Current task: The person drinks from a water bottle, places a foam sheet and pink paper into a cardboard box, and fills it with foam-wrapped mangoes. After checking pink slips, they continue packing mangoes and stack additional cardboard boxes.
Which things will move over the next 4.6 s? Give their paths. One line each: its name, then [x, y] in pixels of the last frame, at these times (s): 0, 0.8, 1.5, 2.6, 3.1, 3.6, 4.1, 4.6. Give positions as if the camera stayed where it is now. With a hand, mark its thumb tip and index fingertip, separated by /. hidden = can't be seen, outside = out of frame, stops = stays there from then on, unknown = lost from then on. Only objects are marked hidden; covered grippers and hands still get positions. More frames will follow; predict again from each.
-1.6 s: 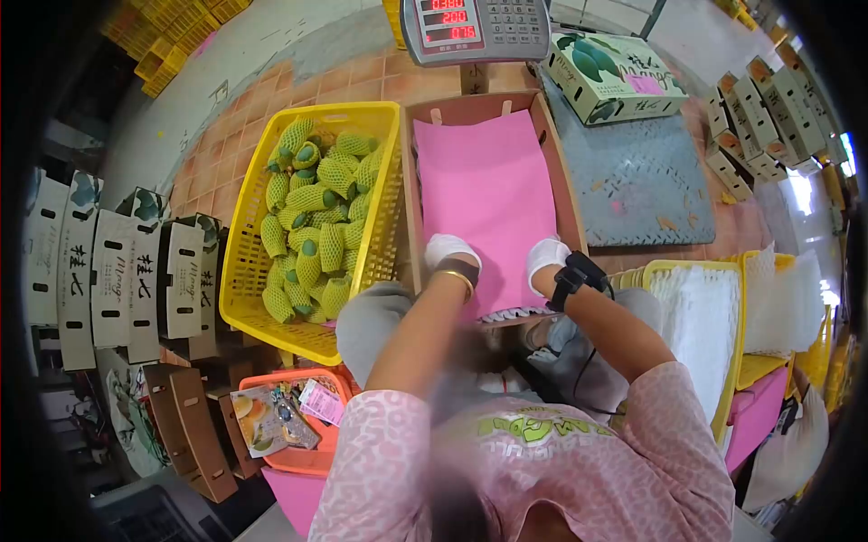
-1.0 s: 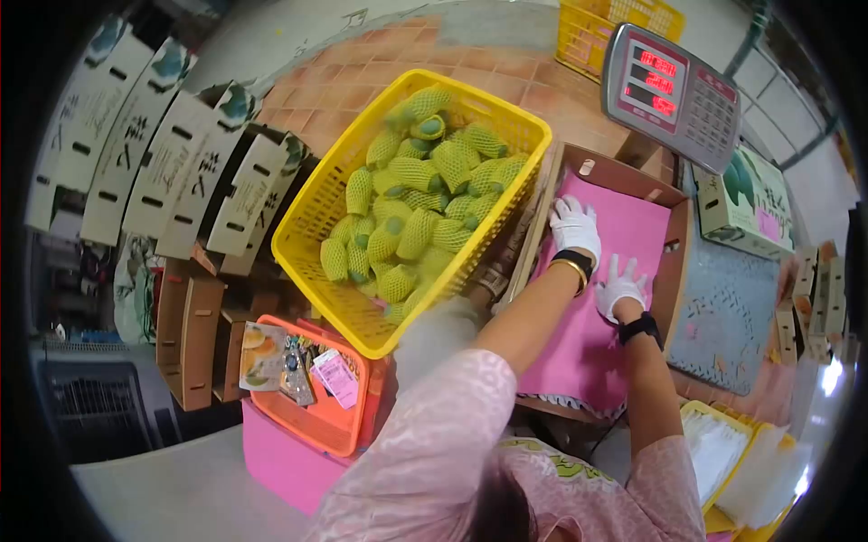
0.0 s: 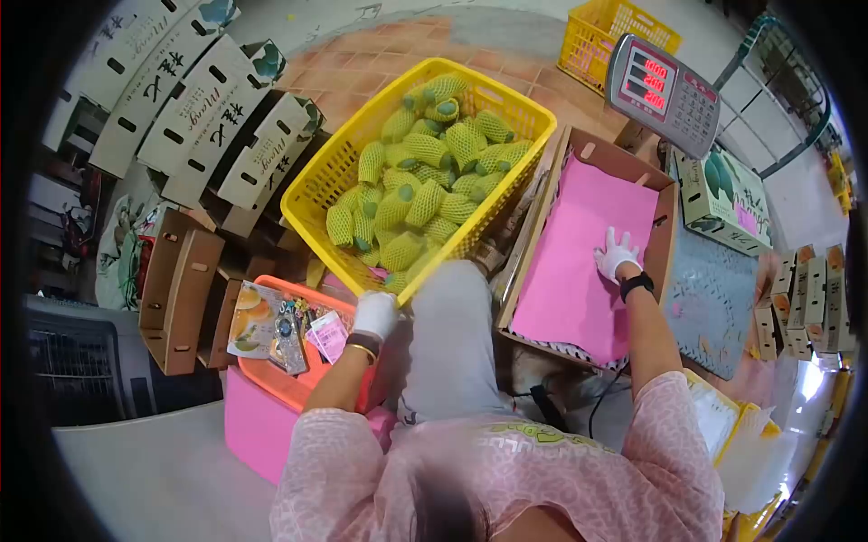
yellow crate of mangoes: [420, 179] [395, 194] [411, 189] stops
foam-wrapped mango: hidden hidden [377, 205] [651, 279] [618, 348] [622, 350] [616, 336] [616, 336]
left hand: [396, 311]/[389, 307] [396, 314]/[388, 298] [371, 210]/[369, 192] [638, 309]/[664, 263] [606, 360]/[634, 338] [612, 345]/[637, 312] [400, 273]/[394, 251] [378, 203]/[377, 195]

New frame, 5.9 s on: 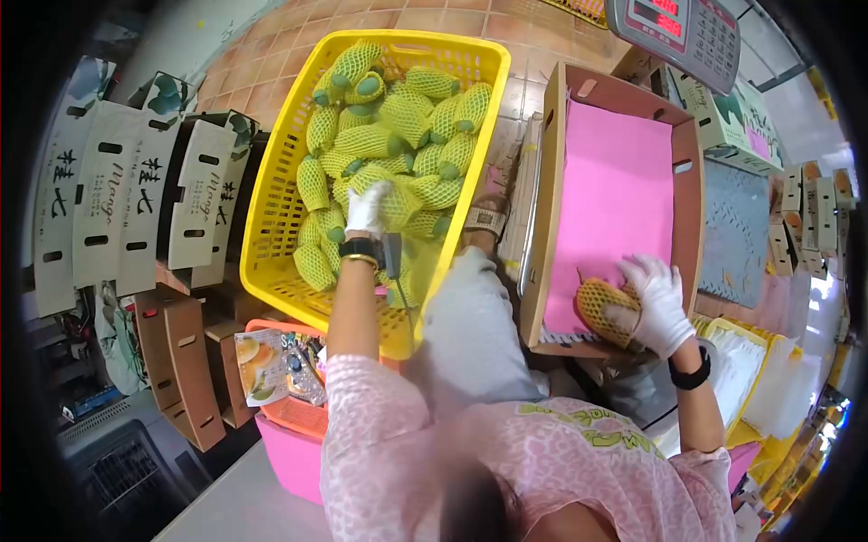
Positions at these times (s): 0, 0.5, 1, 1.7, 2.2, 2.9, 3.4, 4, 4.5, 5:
foam-wrapped mango: [606, 309] [612, 335] [612, 335] [627, 327] [619, 315] [619, 315] [619, 315] [633, 324] [621, 323] [616, 315]
foam-wrapped mango: [387, 196] [640, 257] [573, 310] [586, 318] [582, 306] [582, 306] [582, 306] [582, 306] [582, 306] [591, 323]
foam-wrapped mango: hidden hidden hidden hidden hidden hidden [374, 217] [727, 408] [727, 404] [725, 393]
left hand: [384, 183]/[371, 177] [621, 191]/[629, 198] [547, 227]/[551, 198] [565, 322]/[603, 291] [353, 230]/[349, 218] [422, 198]/[423, 176] [384, 253]/[364, 212] [637, 334]/[663, 317] [621, 336]/[643, 318] [578, 322]/[603, 299]
right hand: [611, 315]/[625, 263] [630, 296]/[663, 236] [567, 318]/[568, 278] [660, 327]/[663, 303] [722, 335]/[729, 322] [715, 342]/[716, 341] [720, 350]/[731, 341] [746, 428]/[737, 380] [745, 422]/[739, 382] [744, 411]/[735, 374]

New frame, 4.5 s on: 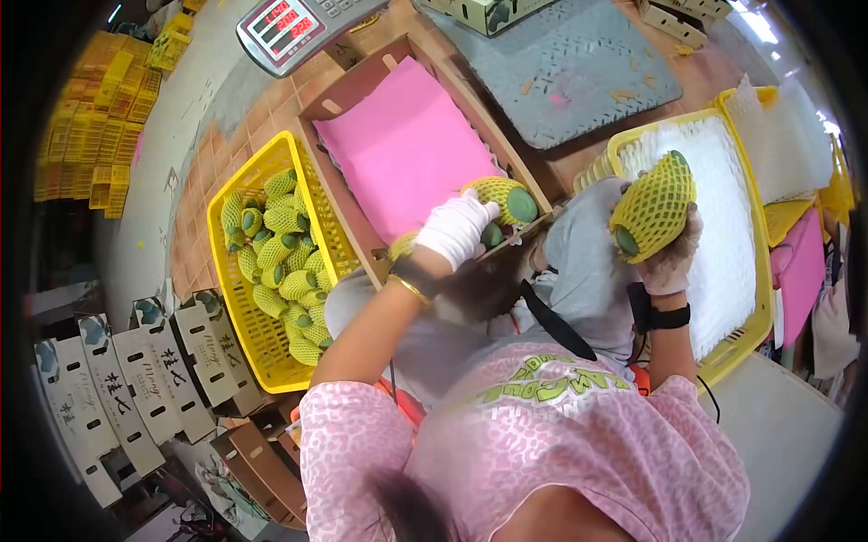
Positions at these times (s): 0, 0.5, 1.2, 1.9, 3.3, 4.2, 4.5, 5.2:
foam-wrapped mango: [484, 230] [463, 232] stops
foam-wrapped mango: [404, 247] [430, 257] [436, 259] hidden [436, 255] [419, 258] stops
foam-wrapped mango: [652, 207] [648, 199] [620, 190] [438, 223] [456, 167] [458, 165] [464, 164] [484, 144]
foam-wrapped mango: hidden hidden hidden hidden hidden hidden [300, 287] [266, 276]
left hand: [476, 243]/[484, 213] [420, 264]/[430, 231] [422, 268]/[429, 233] [445, 280]/[462, 217] [422, 276]/[431, 233] [316, 247]/[302, 215] [287, 281]/[291, 304] [257, 275]/[259, 274]
right hand: [698, 206]/[648, 173] [689, 194]/[643, 168] [658, 184]/[617, 162] [500, 251]/[501, 138] [468, 182]/[437, 155] [454, 184]/[433, 161] [446, 185]/[433, 156] [327, 253]/[282, 214]

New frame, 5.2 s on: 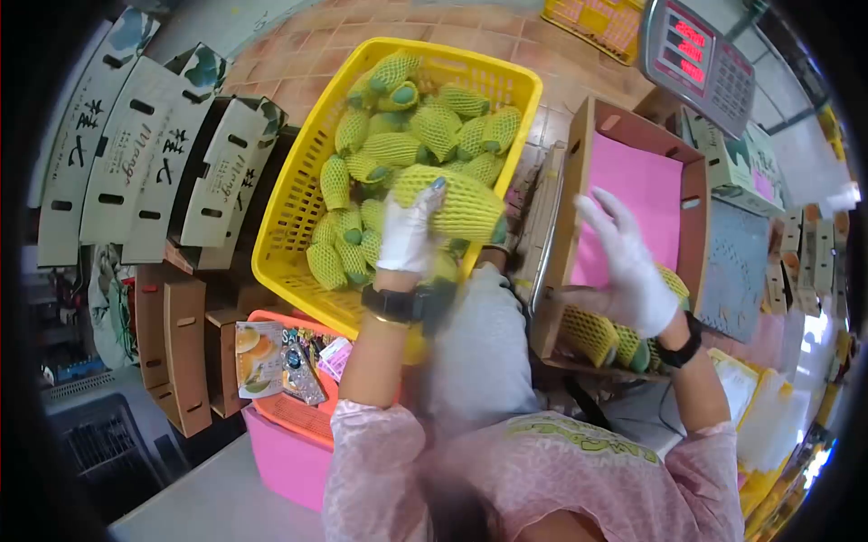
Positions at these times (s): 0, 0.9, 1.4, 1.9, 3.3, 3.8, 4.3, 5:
foam-wrapped mango: [450, 203] [625, 273] [617, 279] [625, 288] stops
foam-wrapped mango: hidden hidden [425, 299] [430, 270] [610, 270] [594, 281] [598, 288] [598, 288]
foam-wrapped mango: hidden hidden hidden hidden hidden hidden [441, 229] [627, 284]
left hand: [439, 190]/[418, 179] [533, 174]/[530, 161] [438, 292]/[419, 268] [417, 268]/[422, 245] [530, 199]/[531, 194] [423, 274]/[414, 259] [435, 237]/[441, 209] [711, 308]/[714, 270]
right hand: [580, 282]/[593, 204] [642, 317]/[635, 257] [622, 302]/[613, 267] [599, 304]/[598, 246] [610, 314]/[611, 241] [589, 296]/[575, 260] [660, 260]/[667, 224] [701, 344]/[742, 263]

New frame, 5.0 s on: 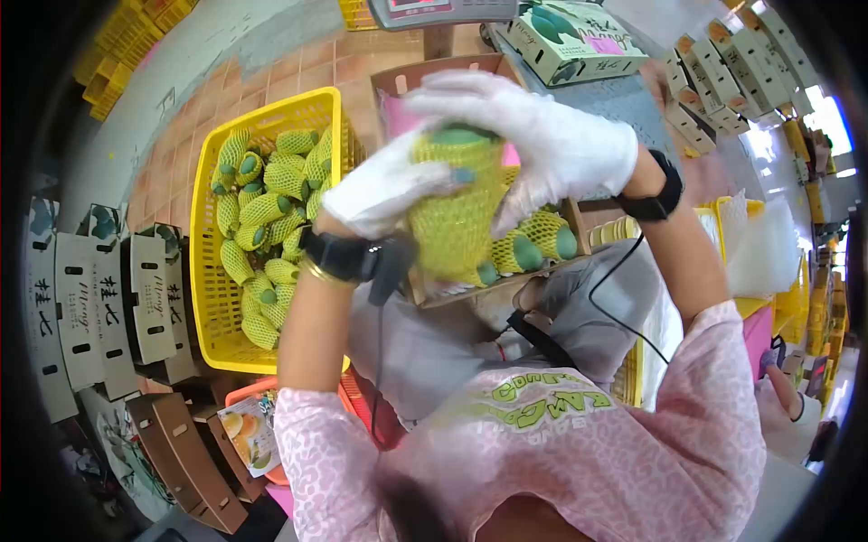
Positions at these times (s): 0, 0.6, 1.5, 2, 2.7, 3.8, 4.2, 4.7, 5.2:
foam-wrapped mango: [454, 201] [571, 123] [497, 151] [502, 146] [515, 149] stops
foam-wrapped mango: hidden hidden hidden hidden [270, 191] [459, 157] [478, 146] [492, 163] [492, 163]
left hand: [452, 157]/[468, 128] [487, 192]/[481, 137] [456, 240]/[455, 199] [319, 207]/[314, 182] [279, 211]/[263, 188] [335, 203]/[323, 198] [346, 167]/[335, 157] [448, 148]/[432, 117] [610, 214]/[615, 141]
right hand: [493, 196]/[438, 98] [611, 138]/[557, 119] [501, 159]/[495, 131] [512, 146]/[505, 107] [562, 133]/[556, 98] [463, 178]/[455, 143] [459, 189]/[457, 156] [443, 243]/[460, 114] [651, 194]/[622, 166]

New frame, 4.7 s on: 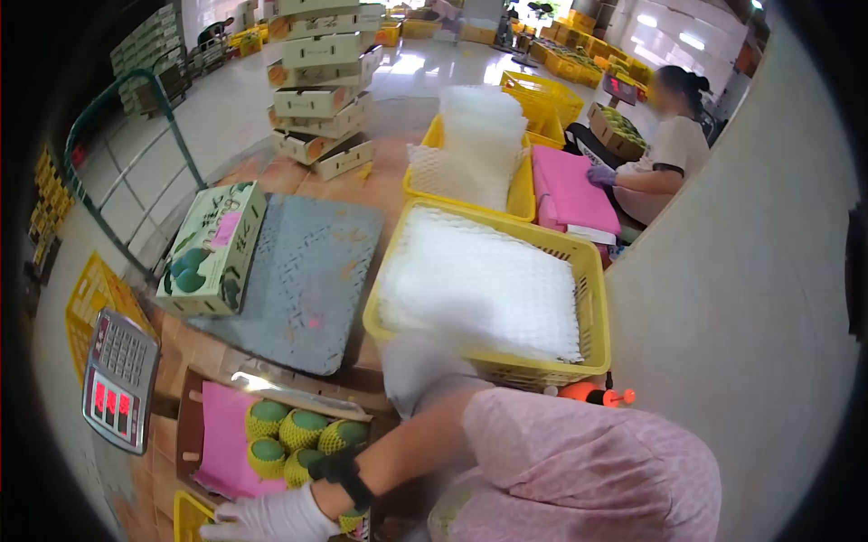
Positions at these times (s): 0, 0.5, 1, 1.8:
foam-wrapped mango: hidden [291, 441] [299, 448] [295, 516]
left hand: [240, 512]/[217, 494] [300, 483]/[239, 462] [268, 481]/[232, 466] [260, 526]/[261, 507]
right hand: outside/[215, 533] [297, 423]/[282, 396] [325, 477]/[295, 424] [344, 515]/[299, 478]

